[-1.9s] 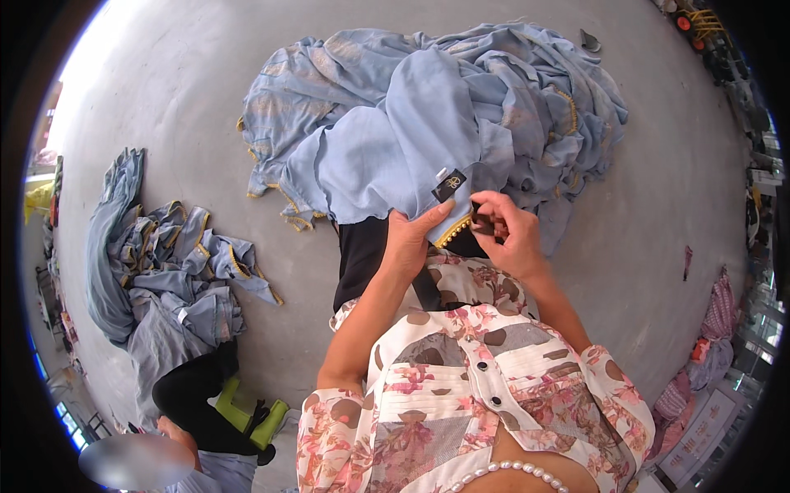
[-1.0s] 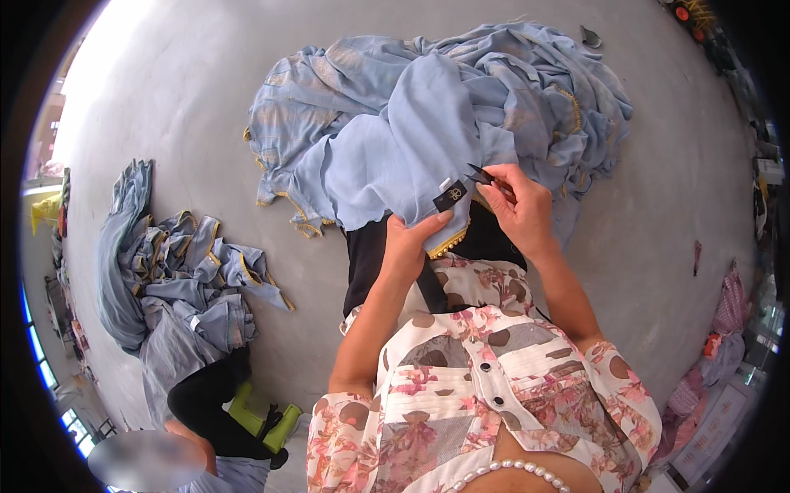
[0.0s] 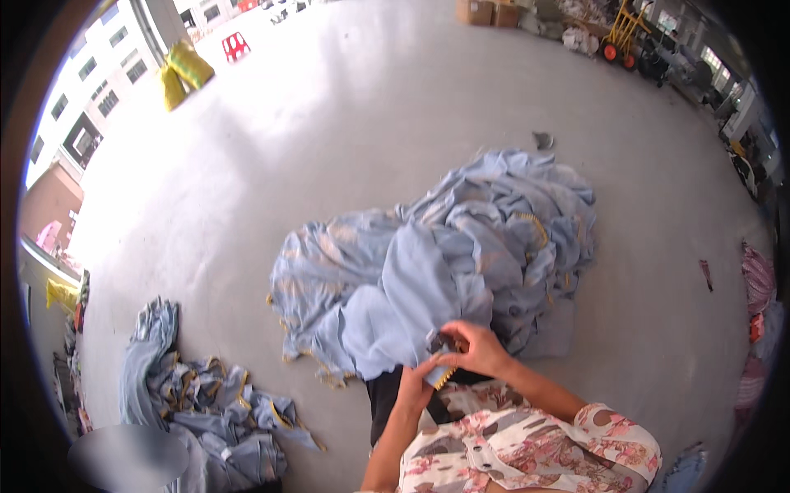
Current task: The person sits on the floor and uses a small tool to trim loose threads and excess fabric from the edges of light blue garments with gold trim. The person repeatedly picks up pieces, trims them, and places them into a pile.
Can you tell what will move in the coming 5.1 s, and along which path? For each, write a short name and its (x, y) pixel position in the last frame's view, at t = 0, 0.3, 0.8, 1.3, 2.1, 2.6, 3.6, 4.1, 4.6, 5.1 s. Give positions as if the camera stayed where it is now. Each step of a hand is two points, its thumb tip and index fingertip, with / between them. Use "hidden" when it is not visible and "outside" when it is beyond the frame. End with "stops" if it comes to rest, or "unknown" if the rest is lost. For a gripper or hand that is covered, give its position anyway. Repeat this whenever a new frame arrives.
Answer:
small black thread snips: (449, 341) (481, 330) (509, 284) (454, 337) (487, 322) (482, 324) (448, 334) (468, 309) (458, 337) (466, 339)
light blue gold-trimmed garment with black label: (407, 296) (406, 297) (423, 288) (450, 279) stops
left hand: (435, 358)/(434, 340) (385, 345)/(409, 334) (401, 343)/(395, 339) (408, 374)/(411, 374) (424, 352)/(419, 334) (393, 356)/(390, 340) (413, 343)/(412, 325) (440, 360)/(428, 334) (417, 350)/(415, 341) (430, 351)/(428, 334)
right hand: (441, 358)/(446, 331) (472, 339)/(473, 329) (491, 284)/(488, 277) (447, 346)/(444, 334) (478, 335)/(475, 323) (472, 333)/(472, 317) (432, 336)/(428, 331) (448, 321)/(443, 323) (431, 353)/(433, 334) (439, 337)/(444, 337)

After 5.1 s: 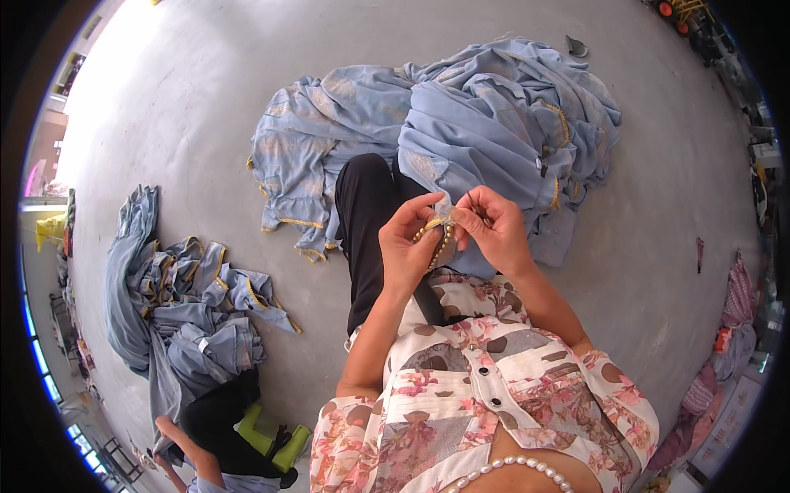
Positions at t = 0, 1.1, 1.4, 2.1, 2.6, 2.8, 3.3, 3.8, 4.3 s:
small black thread snips: (485, 221) (469, 223) (465, 224) (473, 217) (455, 235) (480, 215) (622, 159) (438, 123) hidden
light blue gold-trimmed garment with black label: (467, 148) (469, 159) (466, 153) (467, 154) (467, 156) (464, 154) (488, 112) stops
left hand: (436, 228)/(438, 206) (430, 235)/(443, 223) (419, 218)/(429, 211) (419, 220)/(429, 214) (420, 219)/(433, 211) (424, 220)/(433, 206) (325, 238)/(323, 228) (385, 228)/(382, 220) (347, 181)/(322, 171)
right hand: (453, 211)/(459, 213) (479, 213)/(483, 205) (456, 236)/(469, 214) (466, 229)/(478, 207) (450, 244)/(460, 223) (458, 235)/(469, 212) (608, 147)/(606, 146) (425, 123)/(422, 141) (380, 138)/(381, 133)

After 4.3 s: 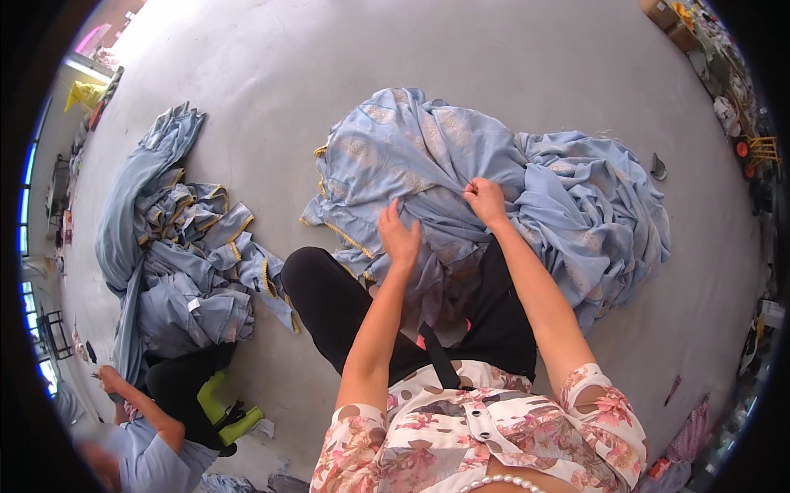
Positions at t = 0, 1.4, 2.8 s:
small black thread snips: hidden (519, 182) (294, 97)
light blue gold-trimmed patterned garment: (420, 173) (416, 201) (183, 299)
left hand: (414, 223)/(394, 201) (453, 214)/(459, 212) (214, 385)/(204, 365)
right hand: (466, 195)/(469, 191) (496, 193)/(496, 186) (275, 122)/(331, 132)

